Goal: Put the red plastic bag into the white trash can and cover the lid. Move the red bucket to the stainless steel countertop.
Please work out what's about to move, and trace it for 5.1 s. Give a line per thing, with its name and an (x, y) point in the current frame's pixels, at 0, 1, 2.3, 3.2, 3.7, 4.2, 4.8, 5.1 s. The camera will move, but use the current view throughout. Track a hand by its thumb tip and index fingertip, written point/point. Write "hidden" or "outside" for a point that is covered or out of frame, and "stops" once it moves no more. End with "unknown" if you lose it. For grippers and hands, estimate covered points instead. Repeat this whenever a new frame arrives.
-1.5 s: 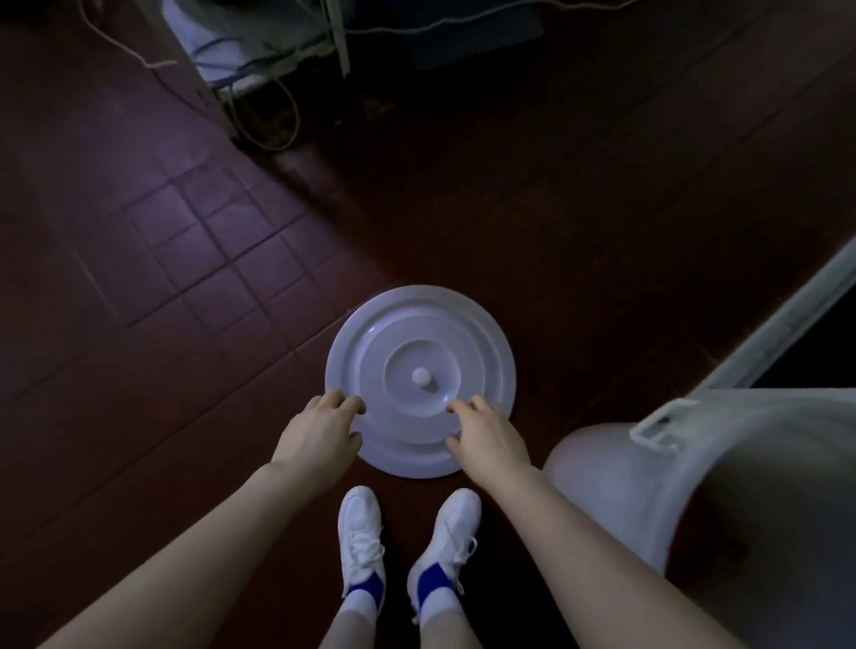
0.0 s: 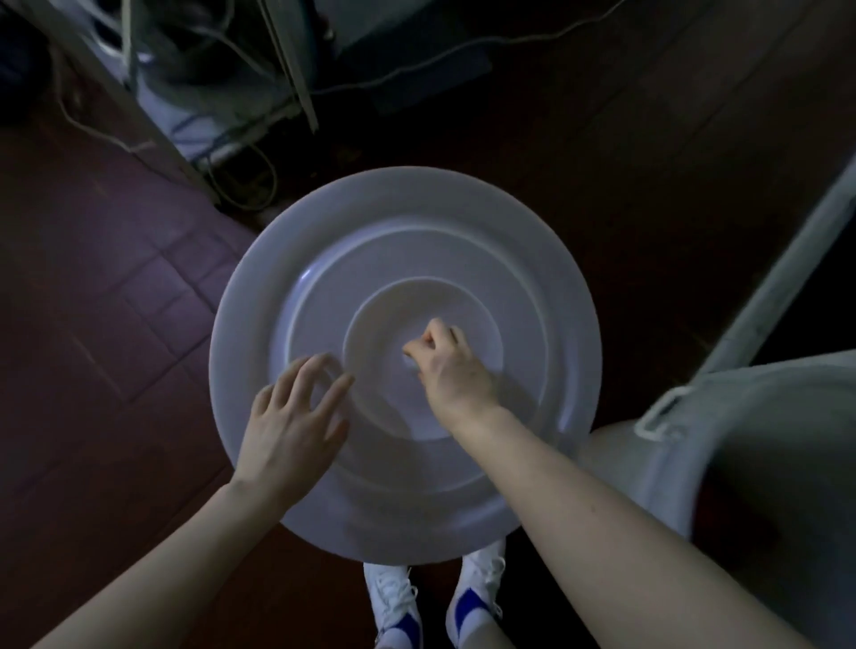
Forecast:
round white trash can lid: (408, 361) outside outside hidden hidden hidden hidden hidden
left hand: (342, 426)/(341, 378) outside (785, 502)/(774, 456) unknown
right hand: (418, 353)/(412, 348) outside outside unknown

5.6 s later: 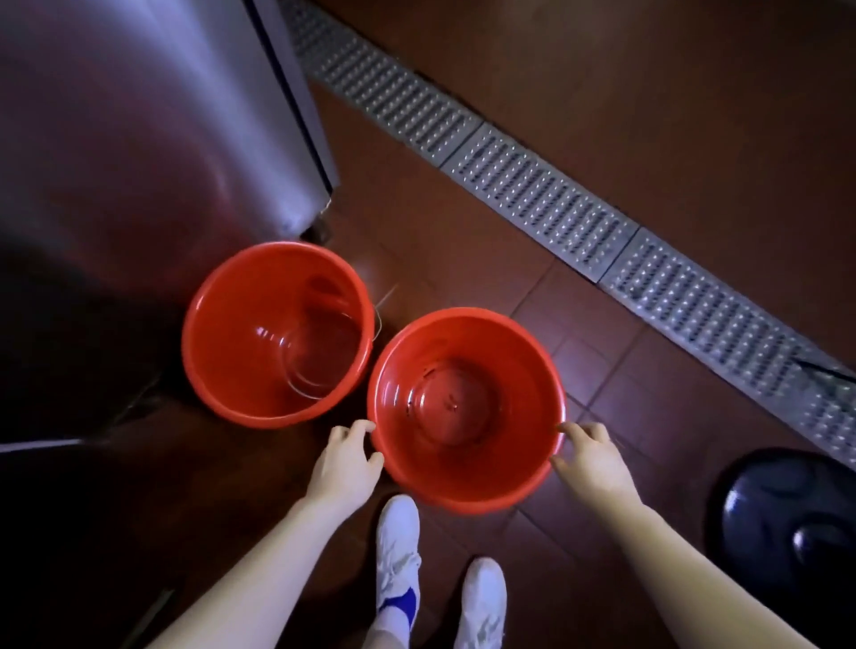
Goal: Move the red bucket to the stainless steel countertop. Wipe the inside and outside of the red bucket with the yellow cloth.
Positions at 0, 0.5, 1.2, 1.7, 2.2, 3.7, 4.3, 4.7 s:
red plastic bucket: (465, 408) (467, 414) (590, 46) outside outside outside outside outside
left hand: (378, 454)/(375, 427) (383, 443)/(388, 411) outside outside unknown
right hand: (552, 460)/(555, 427) (555, 450)/(545, 420) outside outside unknown

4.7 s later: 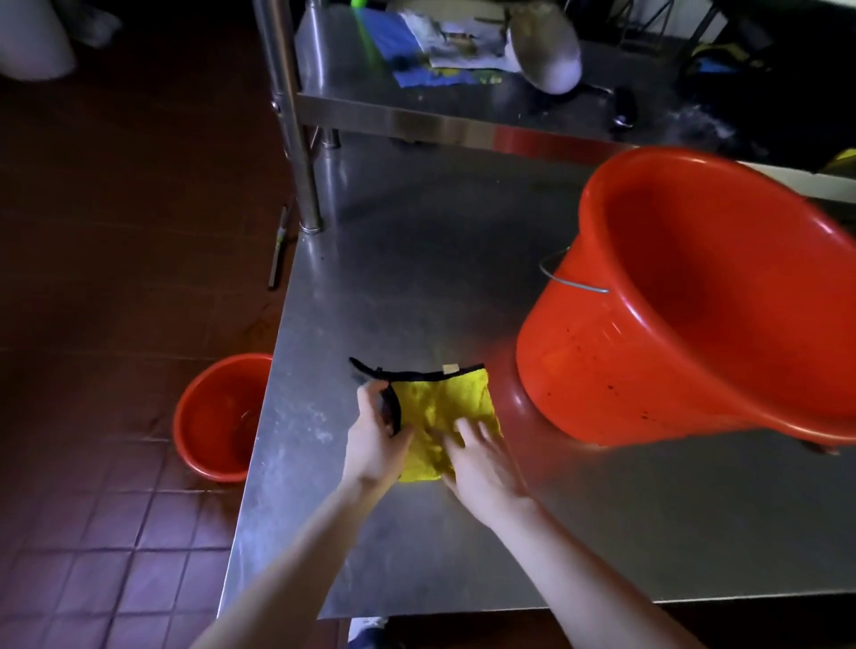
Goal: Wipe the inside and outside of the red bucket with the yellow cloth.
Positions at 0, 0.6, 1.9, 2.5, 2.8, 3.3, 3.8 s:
red plastic bucket: (689, 302) (689, 302) (659, 320) (676, 318) (659, 314) (663, 313) (657, 318)
yellow cloth with dark trim: (436, 419) (659, 573) outside (837, 408) outside (850, 385) (836, 414)
left hand: (405, 429)/(391, 390) (706, 472)/(704, 449) (711, 358)/(654, 325) (754, 390)/(677, 351) (717, 376)/(662, 349) (767, 416)/(710, 383) (758, 444)/(696, 396)
right hand: (442, 467)/(436, 429) (712, 591)/(686, 556) outside (853, 384)/(826, 409) outside outside/(852, 390) (850, 403)/(818, 424)

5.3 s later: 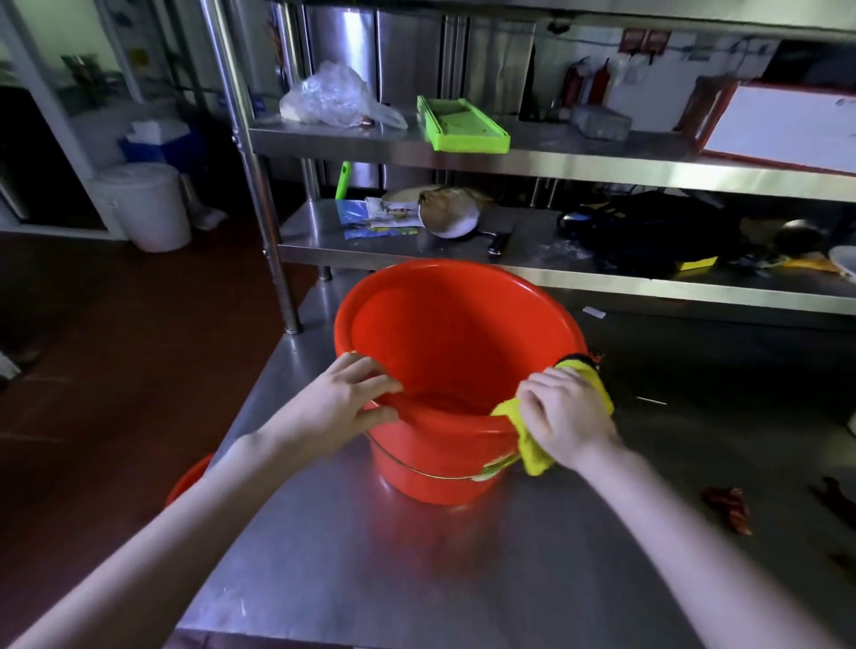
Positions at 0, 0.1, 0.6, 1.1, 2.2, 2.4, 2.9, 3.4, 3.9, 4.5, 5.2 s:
red plastic bucket: (453, 379) (453, 374) (448, 364) (449, 367) (438, 370) (443, 369) (438, 377) (442, 371) (451, 370) (422, 388) (435, 397)
yellow cloth with dark trim: (554, 413) (557, 388) (520, 418) (536, 411) (546, 384) (547, 397) (550, 386) (515, 424) (540, 413) (447, 509) (449, 480)
left hand: (395, 414)/(396, 389) (393, 409)/(398, 382) (437, 424)/(436, 404) (446, 421)/(439, 387) (416, 420)/(413, 404) (424, 419)/(418, 403) (375, 408)/(372, 389) (399, 423)/(397, 408) (418, 425)/(414, 410) (307, 457)/(294, 397) (364, 457)/(323, 416)
right hand: (526, 389)/(529, 410) (543, 369)/(549, 388) (469, 393)/(477, 421) (476, 391)/(480, 419) (533, 369)/(540, 389) (511, 380)/(517, 408) (525, 374)/(532, 394) (444, 408)/(455, 433) (483, 401)/(490, 426) (404, 581)/(404, 534) (401, 503)/(413, 464)

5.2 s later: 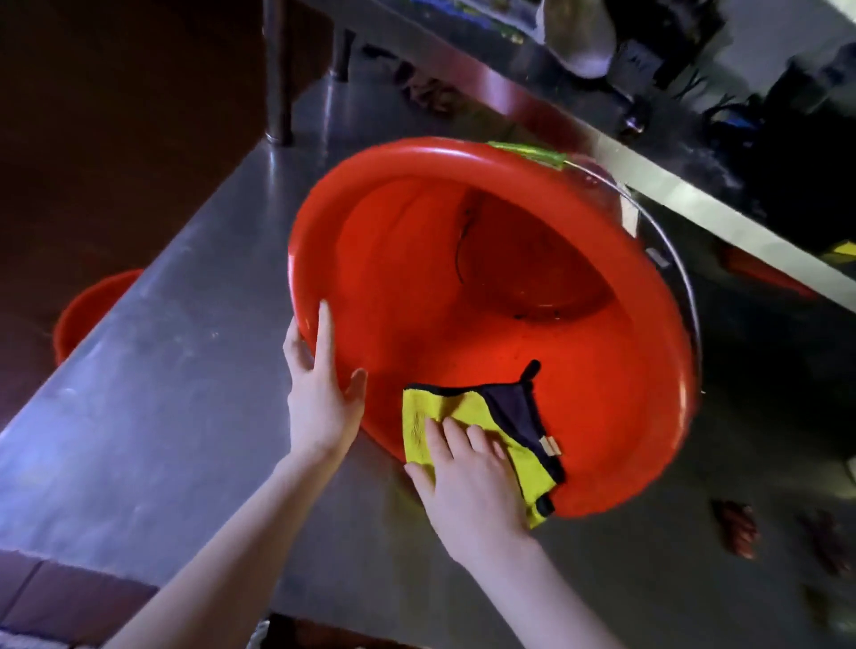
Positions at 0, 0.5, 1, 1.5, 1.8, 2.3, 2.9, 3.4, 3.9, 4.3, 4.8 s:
red plastic bucket: (495, 325) (539, 319) (526, 301) (528, 284) (522, 282) (519, 282) (514, 261) (527, 284) (521, 267) (513, 255) (500, 245)
yellow cloth with dark trim: (481, 444) (482, 378) (415, 402) (459, 335) (430, 349) (413, 363) (476, 300) (475, 345) (481, 321) (455, 308) (419, 340)
left hand: (361, 371)/(319, 301) (365, 373)/(329, 300) (365, 362)/(321, 295) (369, 357)/(325, 295) (354, 345)/(334, 293) (353, 348)/(344, 296) (322, 272)/(329, 207) (360, 337)/(349, 285) (365, 345)/(352, 292) (367, 344)/(354, 292) (345, 328)/(344, 297)
right hand: (408, 457)/(430, 403) (438, 358)/(458, 332) (363, 394)/(384, 352) (422, 323)/(440, 295) (393, 332)/(411, 304) (368, 357)/(386, 323) (436, 287)/(450, 263) (407, 356)/(412, 316) (443, 308)/(453, 288) (424, 292)/(441, 271) (371, 331)/(383, 297)

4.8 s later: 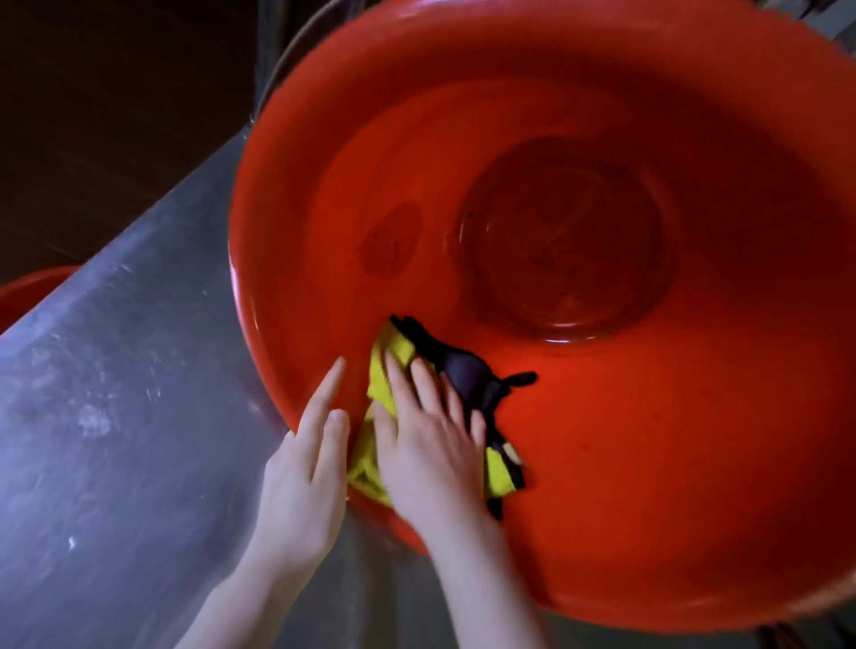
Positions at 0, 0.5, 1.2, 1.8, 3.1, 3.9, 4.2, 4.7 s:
red plastic bucket: (562, 305) (573, 320) (587, 325) (583, 400) (578, 347) (580, 358) (559, 328) (582, 317)
yellow cloth with dark trim: (436, 418) (458, 408) (503, 356) (483, 440) (494, 347) (473, 405) (473, 390) (468, 376)
left hand: (340, 405)/(341, 358) (378, 464)/(374, 398) (339, 415)/(339, 334) (355, 476)/(366, 419) (383, 457)/(382, 379) (356, 467)/(364, 404) (359, 467)/(357, 409) (335, 496)/(355, 439)
right hand: (373, 402)/(390, 351) (410, 390)/(421, 348) (454, 336)/(474, 304) (422, 430)/(437, 386) (466, 325)/(481, 297) (432, 387)/(447, 350) (425, 378)/(442, 337) (433, 344)/(451, 311)

